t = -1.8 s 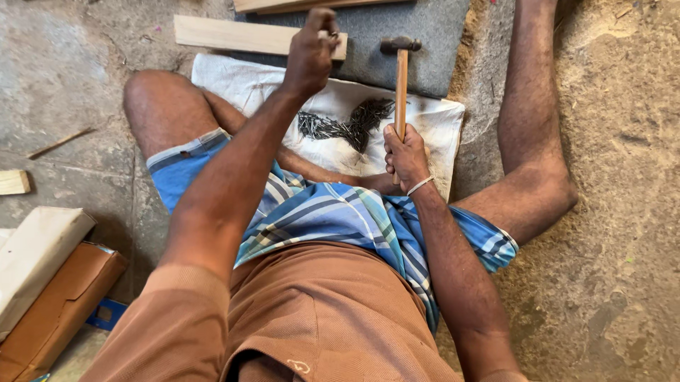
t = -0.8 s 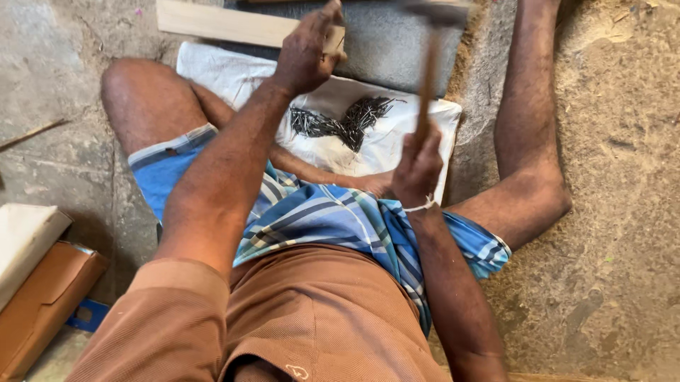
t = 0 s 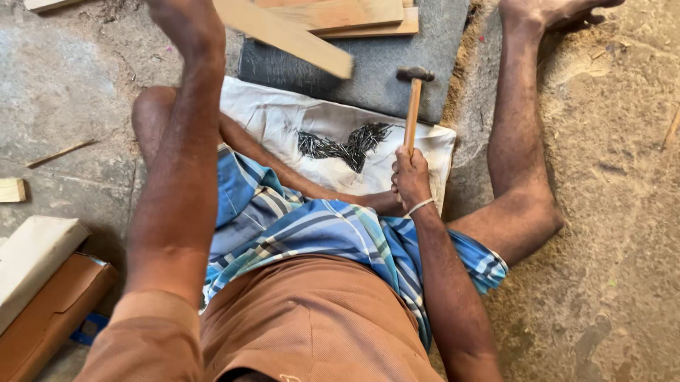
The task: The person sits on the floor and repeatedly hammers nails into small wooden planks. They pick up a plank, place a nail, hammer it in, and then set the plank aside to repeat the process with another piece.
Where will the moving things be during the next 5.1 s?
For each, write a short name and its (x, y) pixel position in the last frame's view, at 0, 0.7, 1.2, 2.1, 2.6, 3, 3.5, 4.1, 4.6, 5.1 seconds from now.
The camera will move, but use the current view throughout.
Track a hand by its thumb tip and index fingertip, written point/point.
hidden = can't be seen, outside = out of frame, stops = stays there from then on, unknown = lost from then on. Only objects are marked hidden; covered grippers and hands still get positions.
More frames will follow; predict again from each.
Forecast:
hammer with wooden handle: (412, 115) (389, 116) (394, 113) (392, 99) (436, 139) (425, 97) (409, 113) (410, 106) (406, 105) (408, 118)
pale whitish wooden plank: (274, 32) (260, 61) (260, 61) (256, 60) (252, 66) (260, 63) outside stops
tan wooden plank with orange grain: (329, 14) (329, 14) (329, 14) (329, 14) (329, 14) (329, 14) (329, 14) (296, 59) (268, 83) (268, 83)
left hand: (229, 13)/outside (335, 149)/(343, 144) (331, 95)/(336, 85) (338, 64)/(342, 49) (320, 68)/(323, 40) (307, 89)/(320, 66) outside (282, 71)/(279, 64) (341, 154)/(341, 149) (333, 146)/(342, 140)
right hand: (400, 145)/(398, 155) (381, 151)/(382, 161) (379, 149)/(383, 158) (384, 148)/(394, 145) (387, 157)/(401, 147) (404, 148)/(408, 149) (393, 149)/(396, 156) (392, 144)/(394, 152) (389, 138)/(390, 143) (386, 123)/(393, 128)

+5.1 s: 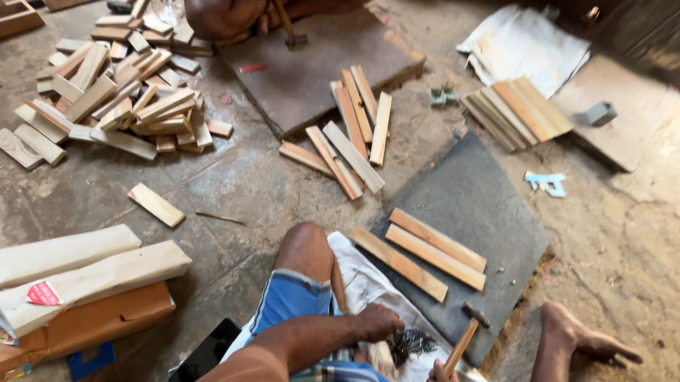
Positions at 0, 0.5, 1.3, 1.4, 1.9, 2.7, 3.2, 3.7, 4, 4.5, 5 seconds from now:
hammer with wooden handle: (461, 345) (455, 348) (465, 335) (456, 329) (469, 344) (459, 341) (457, 340) (462, 336) (458, 323) (449, 347) (449, 347)
left hand: (390, 329)/(399, 329) (404, 344)/(411, 330) (401, 343)/(408, 338) (392, 341)/(396, 334) (383, 328)/(395, 316) (399, 339)/(409, 334) (394, 333)/(407, 331) (400, 335)/(408, 330) (402, 334)/(407, 326) (395, 330)/(403, 325) (398, 338)/(404, 334)
right hand: (443, 337)/(444, 346) (546, 316)/(587, 342) (454, 341)/(460, 351) (427, 361)/(430, 370) (418, 354)/(418, 362) (436, 351)/(435, 356) (435, 349)/(437, 353) (432, 344)/(438, 339) (416, 351)/(418, 350) (389, 340)/(388, 342) (483, 322)/(485, 332)

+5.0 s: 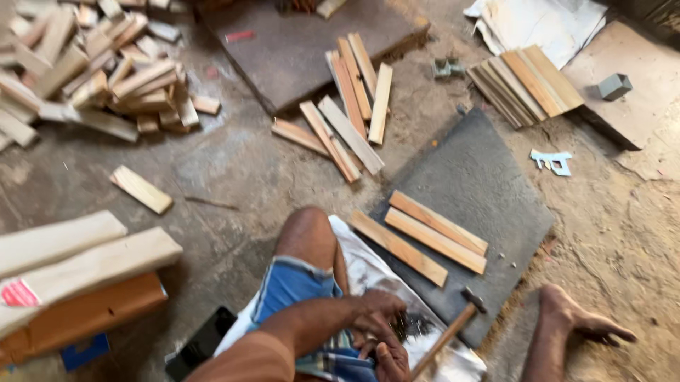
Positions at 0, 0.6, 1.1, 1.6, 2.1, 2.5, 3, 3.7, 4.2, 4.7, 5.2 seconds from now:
left hand: (397, 325)/(402, 321) (404, 323)/(412, 316) (404, 326)/(409, 319) (401, 321)/(410, 316) (403, 324)/(412, 320) (403, 323)/(410, 319) (398, 321)/(409, 319) (399, 322)/(409, 318) (399, 325)/(409, 317) (403, 326)/(412, 322) (360, 233)/(363, 233)
right hand: (481, 308)/(483, 317) (379, 327)/(373, 337) (377, 330)/(369, 340) (378, 331)/(372, 342) (377, 328)/(370, 339) (379, 327)/(372, 335) (517, 307)/(557, 320) (563, 321)/(632, 335) (562, 312)/(630, 332) (564, 310)/(628, 333) (455, 273)/(461, 284)

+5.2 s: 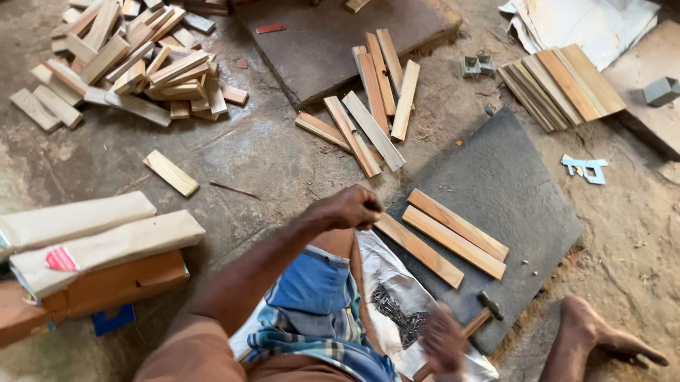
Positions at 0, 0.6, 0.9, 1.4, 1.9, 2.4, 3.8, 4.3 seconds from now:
hammer with wooden handle: (470, 329) (457, 330) (461, 322) (466, 320) (458, 312) (469, 324) stops
left hand: (374, 215)/(376, 216) (438, 262)/(440, 257) (405, 300)/(407, 291) (397, 324)/(405, 312) (395, 321)/(399, 316) (399, 325)/(406, 314) stops
right hand: (468, 264)/(473, 276) (477, 317)/(468, 325) (439, 323)/(462, 329) (440, 326)/(462, 329) (452, 318)/(444, 319) (451, 320)/(442, 323) (444, 321)/(442, 328) (444, 320)/(442, 328)

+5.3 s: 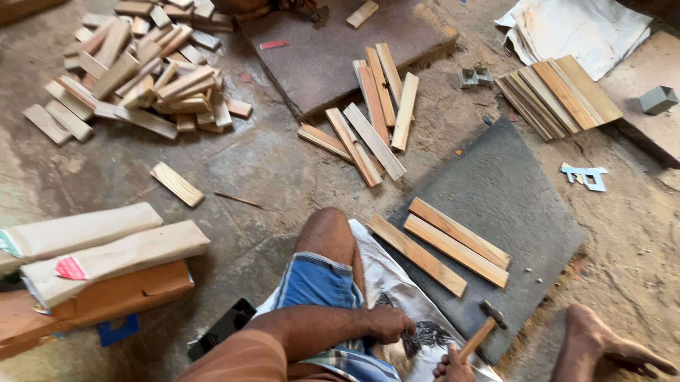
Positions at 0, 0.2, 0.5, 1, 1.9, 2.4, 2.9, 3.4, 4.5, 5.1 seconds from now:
hammer with wooden handle: (475, 341) (482, 346) (478, 341) (473, 338) (473, 340) (468, 346) (449, 322) (461, 322) (465, 298) (468, 338)
tan wooden plank with orange grain: (416, 255) (416, 255) (416, 255) (416, 255) (416, 255) (416, 255) (416, 255) (416, 255) (430, 232) (427, 227)
left hand: (404, 340)/(414, 340) (404, 345)/(416, 342) (403, 342)/(410, 336) (402, 344)/(408, 333) (401, 347)/(403, 341) (392, 332)/(404, 326) (415, 280)/(420, 272) (449, 268)/(457, 259) (439, 264)/(456, 244) (407, 180)/(395, 171)
right hand: (451, 335)/(448, 344) (449, 331)/(445, 341) (452, 333)/(448, 344) (450, 333)/(447, 341) (450, 337)/(447, 346) (445, 358)/(445, 366) (433, 333)/(429, 341) (447, 333)/(440, 339) (450, 323)/(462, 325) (449, 342)/(444, 351)

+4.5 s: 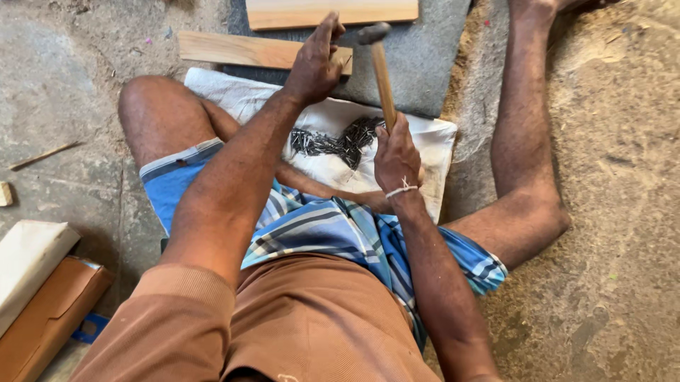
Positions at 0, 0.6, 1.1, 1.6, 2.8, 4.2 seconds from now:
hammer with wooden handle: (385, 87) (413, 121) (408, 116) (390, 123) (386, 99) (388, 96)
tan wooden plank with orange grain: (265, 53) (256, 48) (279, 84) (254, 65) stops
left hand: (338, 61)/(338, 18) outside (292, 76)/(291, 65) (345, 152)/(348, 148) (321, 135)/(323, 118) (320, 133)/(325, 118)
right hand: (382, 129)/(397, 120) (397, 139)/(397, 149) (396, 141)/(395, 151) (378, 144)/(379, 153) (375, 133)/(393, 114) (366, 130)/(368, 124)

